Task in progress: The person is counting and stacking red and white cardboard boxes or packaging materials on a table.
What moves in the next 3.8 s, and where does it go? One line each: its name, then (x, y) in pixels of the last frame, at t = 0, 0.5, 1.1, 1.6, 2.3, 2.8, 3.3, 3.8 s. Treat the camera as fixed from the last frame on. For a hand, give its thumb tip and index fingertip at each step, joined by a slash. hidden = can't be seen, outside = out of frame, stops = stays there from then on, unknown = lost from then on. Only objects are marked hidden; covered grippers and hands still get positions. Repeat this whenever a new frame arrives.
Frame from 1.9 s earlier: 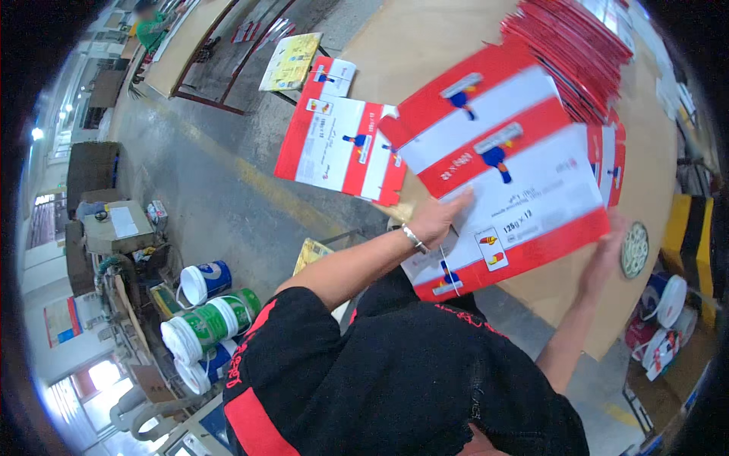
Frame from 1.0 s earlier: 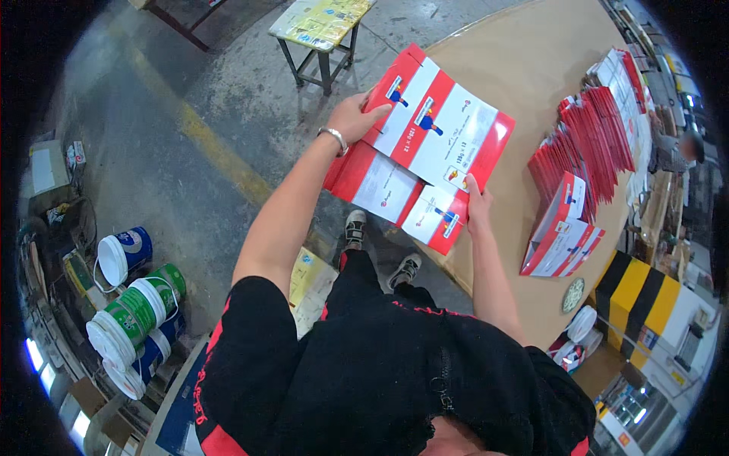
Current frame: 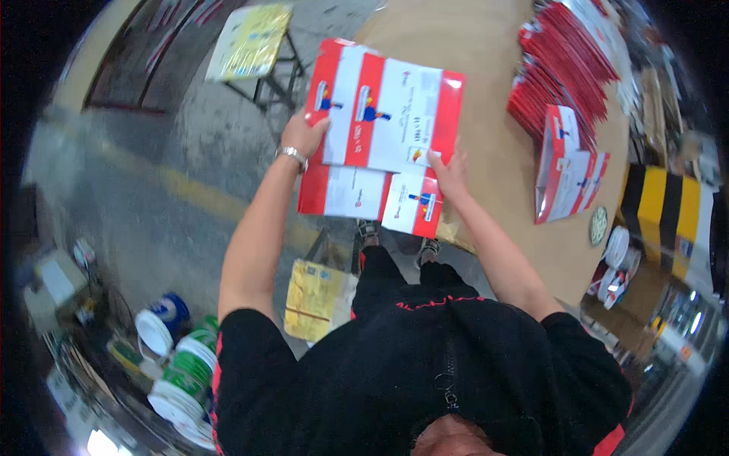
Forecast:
banded bundle of red and white flat cartons: (387, 123) (372, 117) (402, 122) stops
bundle of red and white flat cartons: (568, 173) (568, 173) (566, 178) (524, 205) (521, 202) (546, 205) (575, 239) (586, 249)
left hand: (327, 120)/(316, 110) (306, 119)/(293, 102) (527, 155)/(513, 142) (474, 198)/(468, 190) (479, 191)/(472, 183) (509, 201)/(498, 188) (528, 254)/(556, 194) (539, 224)/(555, 175)
right hand: (428, 155)/(454, 138) (473, 141)/(503, 126) (542, 172)/(556, 147) (541, 144)/(558, 109) (575, 183)/(578, 157) (516, 247)/(539, 215) (553, 258)/(592, 215) (581, 271)/(635, 275)

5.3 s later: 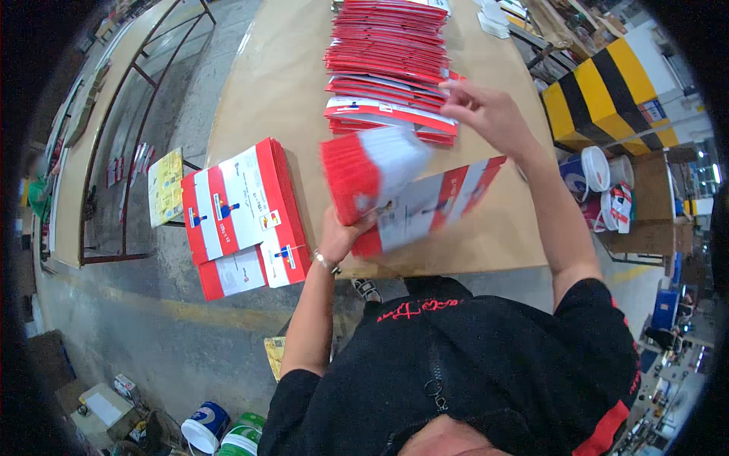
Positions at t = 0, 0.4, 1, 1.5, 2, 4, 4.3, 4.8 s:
bundle of red and white flat cartons: (399, 194) (392, 219) (393, 216) (396, 217) (406, 218) (426, 193) (414, 207) (410, 208)
left hand: (374, 218)/(365, 196) (350, 221)/(349, 218) (352, 221)/(349, 220) (356, 216)/(351, 219) (371, 204)/(348, 201) (401, 238)/(366, 185) (412, 261)/(360, 190) (400, 222)/(381, 190)
right hand: (445, 116)/(443, 94) (405, 111)/(402, 83) (407, 104)/(403, 88) (431, 98)/(425, 86) (394, 267)/(395, 232) (454, 227)/(449, 163) (415, 232)/(415, 200) (436, 245)/(413, 159)

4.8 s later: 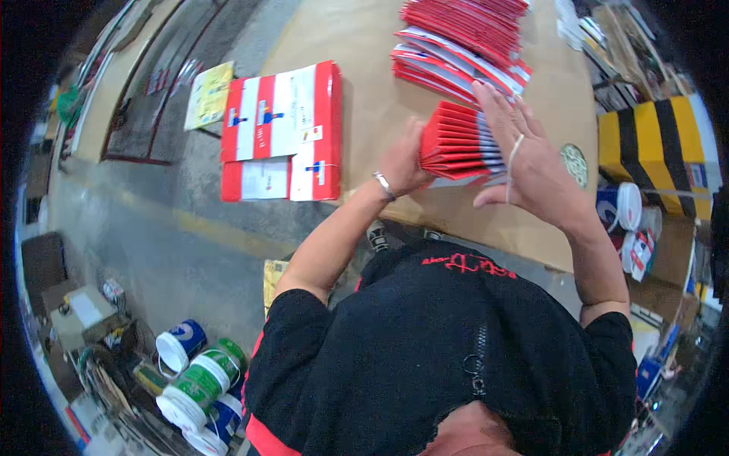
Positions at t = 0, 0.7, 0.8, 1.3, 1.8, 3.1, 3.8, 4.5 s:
bundle of red and white flat cartons: (461, 146) (451, 139) (453, 137) (448, 152) (465, 153) (460, 169) (464, 174) (467, 168)
left hand: (444, 164)/(435, 127) (464, 154)/(431, 80) (458, 146)/(436, 76) (409, 152)/(422, 106) (435, 163)/(442, 125) (394, 147)/(380, 137) (413, 157)/(409, 133) (407, 154)/(407, 130)
right hand: (480, 185)/(483, 88) (452, 138)/(456, 108) (453, 132)/(459, 110) (448, 158)/(455, 124) (486, 154)/(494, 123) (429, 210)/(425, 179) (428, 207)/(422, 186) (438, 224)/(443, 190)

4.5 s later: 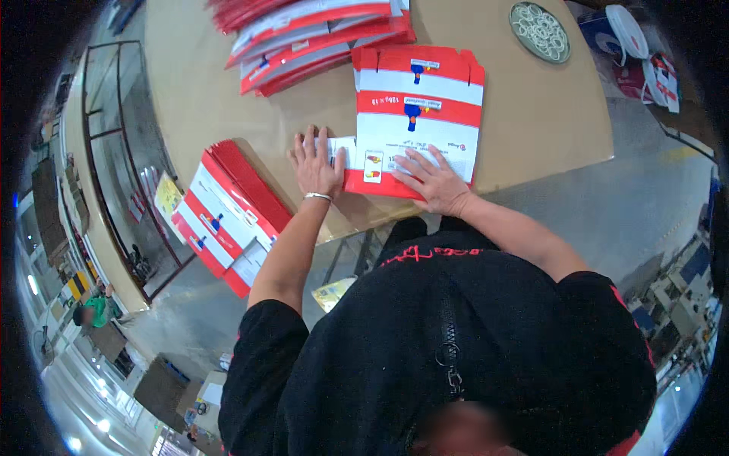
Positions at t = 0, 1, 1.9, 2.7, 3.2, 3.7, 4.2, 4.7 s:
bundle of red and white flat cartons: (410, 128) (442, 118) (416, 95) (229, 279) (233, 263) (231, 258) (243, 235) (244, 236)
left hand: (341, 160)/(323, 137) (394, 144)/(364, 121) (435, 177)/(386, 168) (244, 290)/(247, 275) (242, 281)/(247, 272) (241, 271)/(253, 263) (257, 288)/(257, 293) (258, 288)/(250, 295)
right hand: (416, 206)/(396, 176) (503, 124)/(503, 101) (467, 80)/(455, 66) (180, 165)/(180, 138) (190, 192)/(191, 181) (195, 177)/(199, 169) (207, 175)/(207, 166) (246, 147)/(262, 131)

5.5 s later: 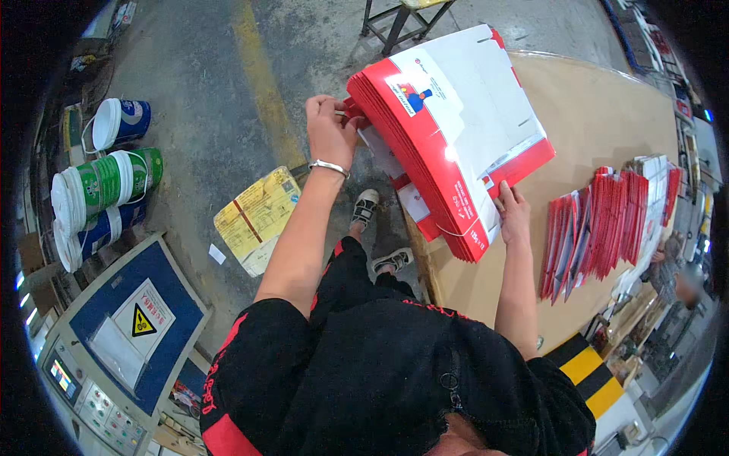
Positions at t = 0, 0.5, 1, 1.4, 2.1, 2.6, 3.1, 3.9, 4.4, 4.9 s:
left hand: (354, 119)/(344, 105) (347, 110)/(341, 107) (343, 110)/(338, 110) (347, 109)/(342, 109) (352, 124)/(350, 96) (356, 124)/(352, 99) (356, 112)/(345, 88) (360, 114)/(351, 94) (346, 105)/(344, 87) (387, 60)/(384, 53)
right hand: (505, 183)/(499, 181) (502, 182)/(496, 181) (500, 182)/(498, 180) (527, 96)/(548, 80) (385, 191)/(390, 176) (372, 229)/(374, 207) (447, 234)/(454, 218) (442, 229)/(453, 215) (511, 249)/(499, 235) (493, 213)/(487, 206)

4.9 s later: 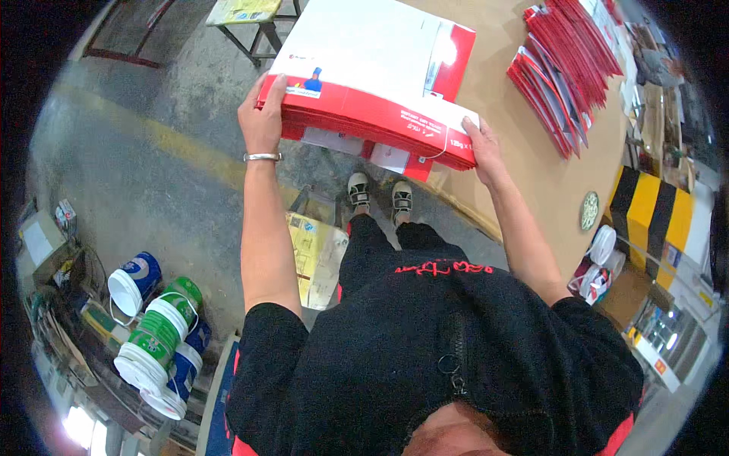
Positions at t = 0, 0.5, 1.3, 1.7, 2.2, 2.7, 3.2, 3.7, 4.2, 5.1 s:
bundle of red and white flat cartons: (362, 80) (367, 79) (365, 76) (362, 76) (356, 81) (359, 73) (355, 64) (342, 68) (352, 71) (350, 76)
left hand: (279, 78)/(274, 74) (262, 100)/(264, 87) (259, 88)/(266, 79) (257, 89)/(264, 82) (254, 95)/(263, 82) (256, 91)/(262, 85) (255, 84)/(251, 80) (266, 96)/(223, 128) (331, 104)/(310, 104) (313, 102)/(300, 105)
right hand: (466, 119)/(458, 117) (460, 128)/(463, 118) (450, 138)/(458, 131) (451, 137)/(449, 134) (454, 131)/(459, 129) (440, 126)/(447, 121) (431, 117)/(440, 115) (450, 92)/(473, 77) (373, 20)/(388, 7) (371, 33)/(386, 15)

